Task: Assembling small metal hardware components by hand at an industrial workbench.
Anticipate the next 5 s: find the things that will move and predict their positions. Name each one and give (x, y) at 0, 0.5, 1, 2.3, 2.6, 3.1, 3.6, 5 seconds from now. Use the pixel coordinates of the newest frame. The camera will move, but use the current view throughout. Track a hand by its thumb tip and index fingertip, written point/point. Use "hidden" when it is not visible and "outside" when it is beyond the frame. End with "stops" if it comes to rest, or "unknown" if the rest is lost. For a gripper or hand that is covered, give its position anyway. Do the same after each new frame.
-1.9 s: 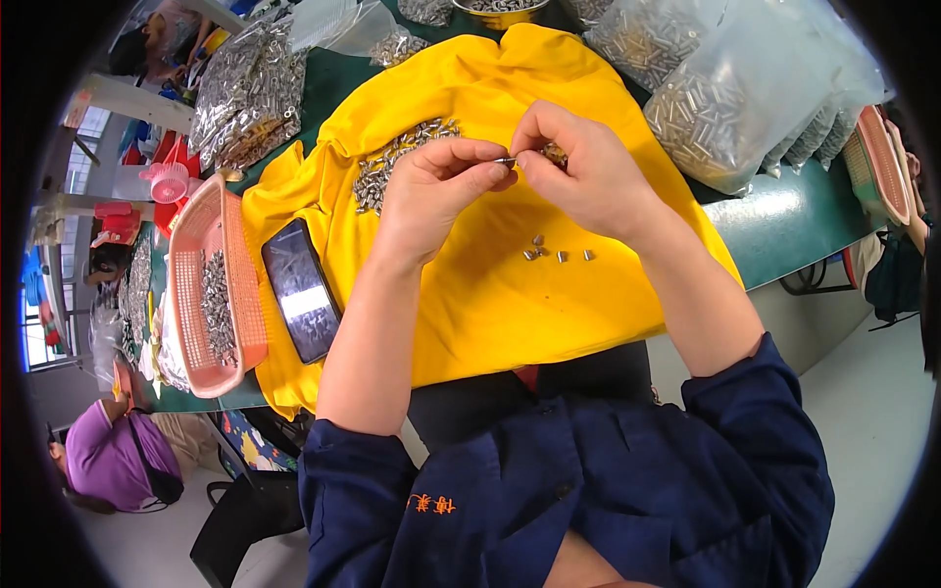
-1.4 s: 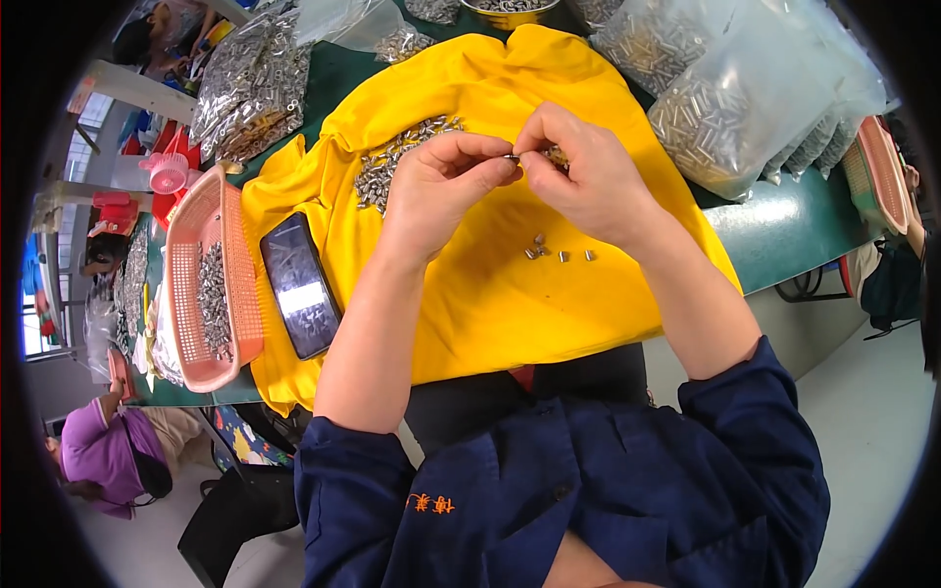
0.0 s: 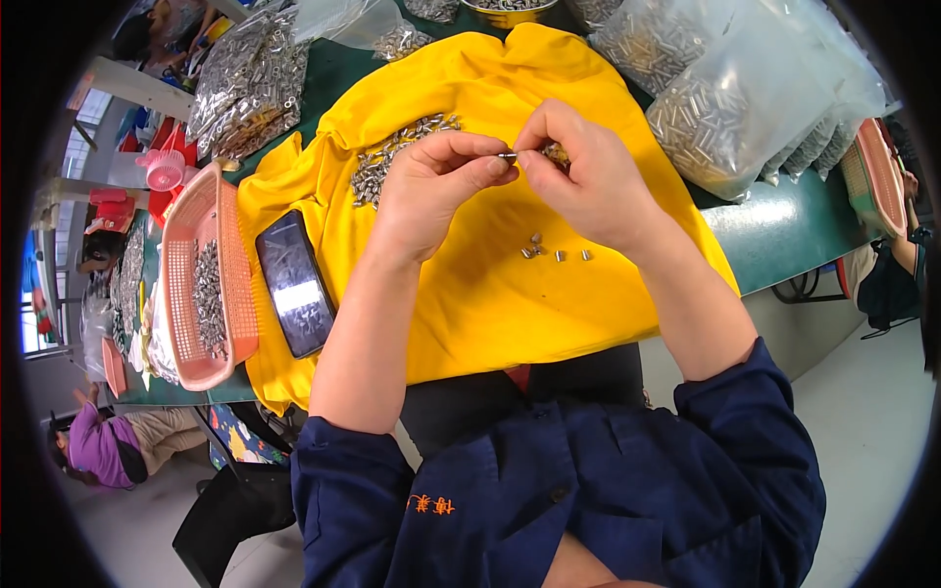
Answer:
thin metal gauge pin: (515, 154) (514, 160) (506, 161) (528, 127) (526, 126) (517, 151) (513, 169) (512, 163)
left hand: (492, 162)/(498, 147) (496, 166)/(500, 150) (498, 170)/(502, 150) (386, 155)/(384, 140) (417, 212)/(414, 202) (473, 179)/(478, 170) (491, 177)/(496, 164) (478, 167)/(487, 156)
right hand: (525, 159)/(532, 149) (524, 158)/(531, 150) (520, 164)/(524, 155) (543, 133)/(545, 124) (540, 129)/(540, 123) (535, 144)/(535, 137) (525, 169)/(527, 161) (527, 163)/(530, 157)

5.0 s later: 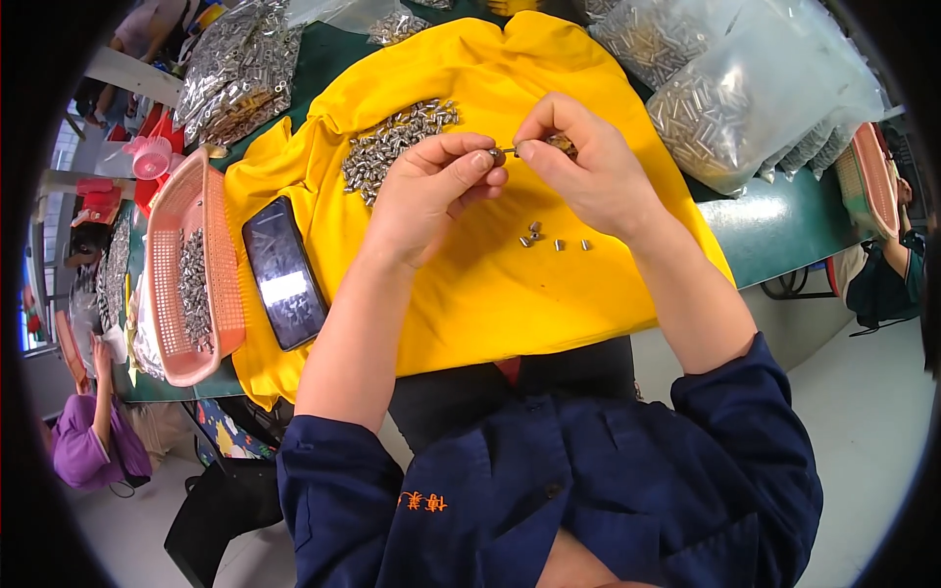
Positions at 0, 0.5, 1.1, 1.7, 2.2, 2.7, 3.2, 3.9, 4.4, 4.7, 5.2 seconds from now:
thin metal gauge pin: (512, 150) (511, 158) (541, 112) (522, 132) (513, 155) (512, 160) (515, 147) (511, 155) (547, 111) (532, 119) (516, 154)
small silver metal cap: (497, 156) (503, 160) (560, 220) stops
small silver metal cap: hidden hidden hidden (494, 155) (505, 158) (506, 162) (491, 147) (505, 155) (584, 244) stops
left hand: (476, 153)/(485, 142) (488, 162)/(495, 151) (482, 170)/(488, 157) (476, 158)/(477, 151) (488, 165)/(494, 148) (495, 168)/(498, 155) (477, 154)/(483, 136) (492, 156)/(497, 148) (491, 158)/(500, 146) (449, 127)/(450, 121) (490, 160)/(495, 146)
right hand: (527, 150)/(530, 144) (521, 158)/(524, 151) (554, 114)/(555, 111) (539, 133)/(540, 129) (527, 155)/(527, 148) (524, 158)/(525, 151) (528, 144)/(533, 141) (521, 154)/(525, 150) (559, 113)/(560, 110) (546, 122)/(548, 116) (531, 153)/(530, 147)

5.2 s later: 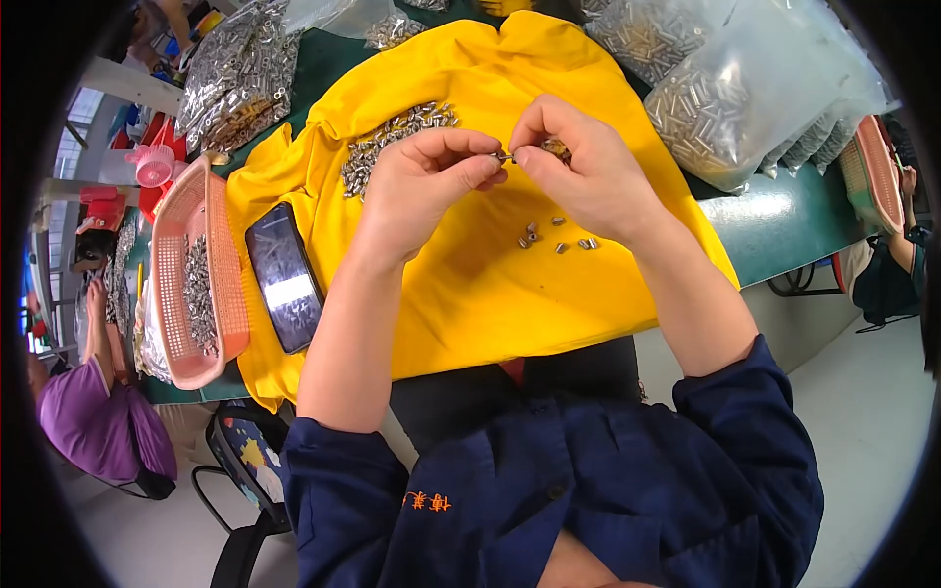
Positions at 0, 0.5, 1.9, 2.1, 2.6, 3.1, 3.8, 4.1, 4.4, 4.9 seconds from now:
thin metal gauge pin: (510, 156) (506, 158) (513, 151) (551, 111) (539, 115) (510, 151) (503, 168) (516, 141) (509, 150) (509, 155)
small silver metal cap: (500, 156) hidden (507, 151) (528, 180) (567, 236) stops
left hand: (486, 163)/(490, 148) (488, 166)/(493, 153) (491, 155)/(494, 145) (500, 173)/(504, 160) (458, 173)/(464, 166) (483, 164)/(487, 152) (491, 175)/(493, 160) (477, 160)/(482, 148) (475, 149)/(483, 139) (490, 153)/(495, 146)
right hand: (525, 155)/(525, 148) (519, 154)/(521, 149) (522, 150)/(527, 146) (552, 116)/(550, 115) (549, 115)/(550, 110) (530, 147)/(529, 141) (517, 168)/(520, 161) (528, 138)/(533, 136) (523, 146)/(528, 143) (523, 154)/(525, 150)

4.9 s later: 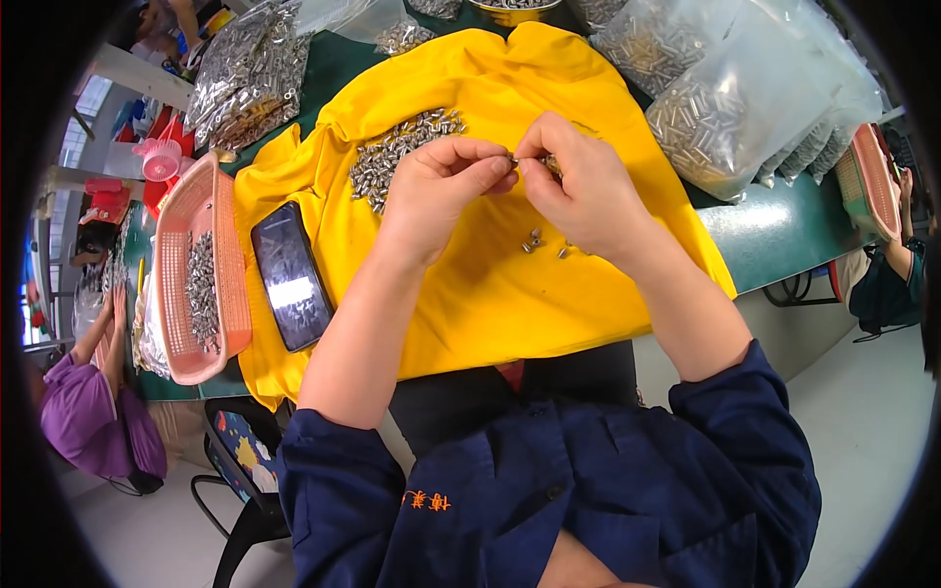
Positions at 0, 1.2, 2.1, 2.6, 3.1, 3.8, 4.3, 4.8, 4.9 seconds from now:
thin metal gauge pin: (516, 162) (545, 119) (519, 160) (531, 141) (516, 155) (542, 130) (540, 123) (528, 142) (523, 156)
small silver metal cap: (510, 160) (552, 221) stops
small silver metal cap: hidden hidden (507, 160) (506, 158) (504, 157) (535, 187) (556, 208) stops
left hand: (498, 160)/(502, 152) (456, 168)/(447, 156) (501, 169)/(503, 153) (479, 168)/(482, 155) (488, 157)/(495, 145) (513, 183)/(519, 173) (441, 175)/(442, 163) (483, 164)/(484, 151) (491, 165)/(493, 149)
right hand: (530, 161)/(532, 157) (558, 122)/(560, 117) (533, 162)/(534, 154) (541, 143)/(543, 138) (532, 152)/(536, 152) (554, 131)/(553, 125) (555, 123)/(557, 119) (546, 140)/(546, 134) (539, 151)/(538, 145)

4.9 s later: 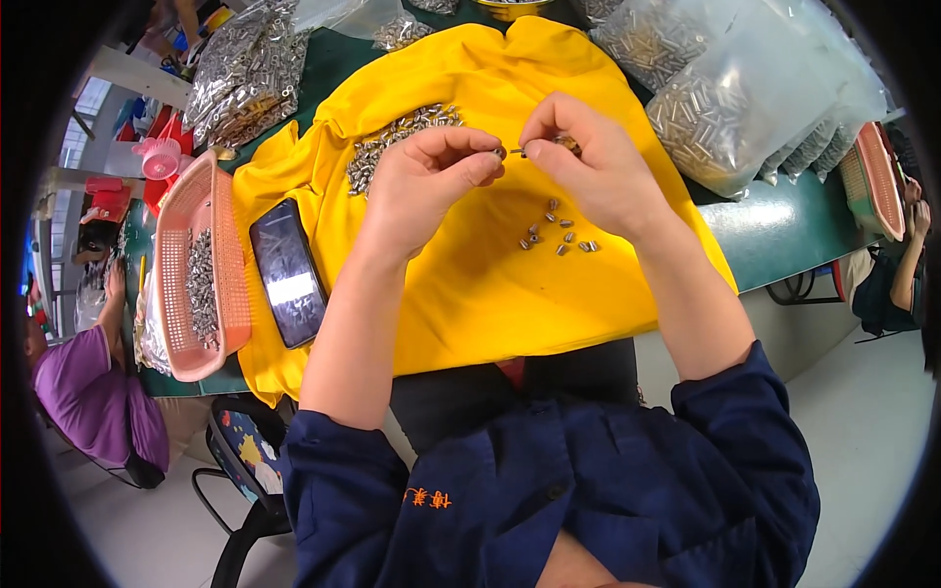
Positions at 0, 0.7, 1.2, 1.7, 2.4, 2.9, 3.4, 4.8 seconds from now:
thin metal gauge pin: (519, 151) (512, 163) (518, 147) (516, 154) (547, 118) (534, 125) (532, 126) (525, 141)
small silver metal cap: (500, 153) (503, 164) (491, 148) (507, 157) (544, 198) (566, 224) stops
left hand: (487, 161)/(490, 144) (487, 171)/(491, 157) (478, 154)/(485, 140) (486, 156)/(492, 148) (524, 188)/(532, 174) (433, 137)/(426, 126) (437, 119)/(439, 114) (477, 152)/(479, 143)
right hand: (536, 146)/(535, 140) (526, 160)/(528, 155) (532, 144)/(535, 140) (526, 156)/(527, 151) (562, 117)/(564, 113) (551, 128)/(553, 122) (550, 128)/(550, 122) (536, 142)/(541, 137)

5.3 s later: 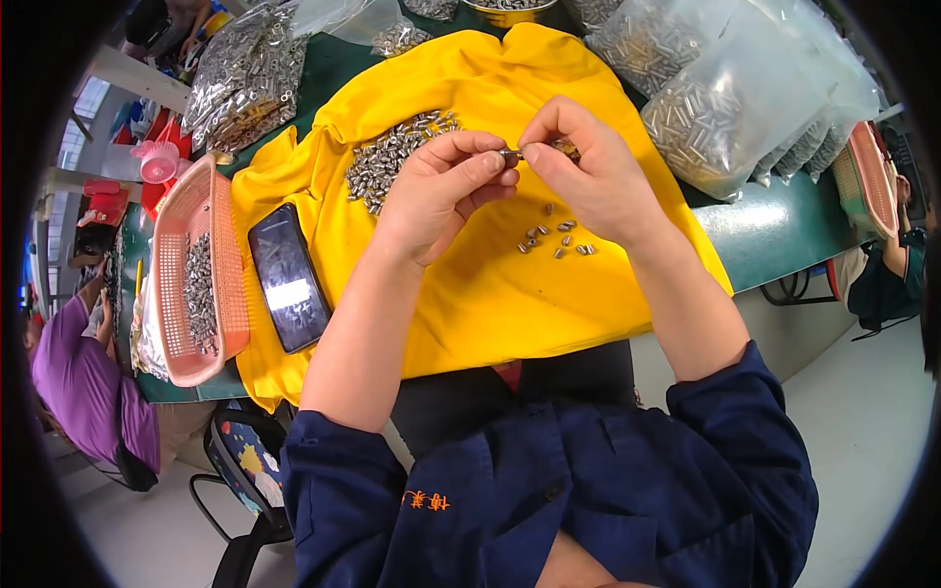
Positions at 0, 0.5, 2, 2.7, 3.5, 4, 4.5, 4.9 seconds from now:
thin metal gauge pin: (519, 153) (516, 157) (517, 163) (504, 172) (528, 150) (544, 136) (461, 136) (472, 156)
left hand: (488, 155)/(496, 142) (497, 161)/(500, 149) (493, 170)/(493, 154) (492, 178)/(492, 168) outside (413, 147)/(409, 134) (436, 156)/(440, 142) (458, 159)/(462, 142)
right hand: (531, 151)/(532, 150) (528, 160)/(534, 153) (531, 166)/(535, 158) (522, 177)/(522, 168) (540, 156)/(547, 150) (557, 151)/(559, 140) (479, 140)/(480, 132) (478, 156)/(474, 154)

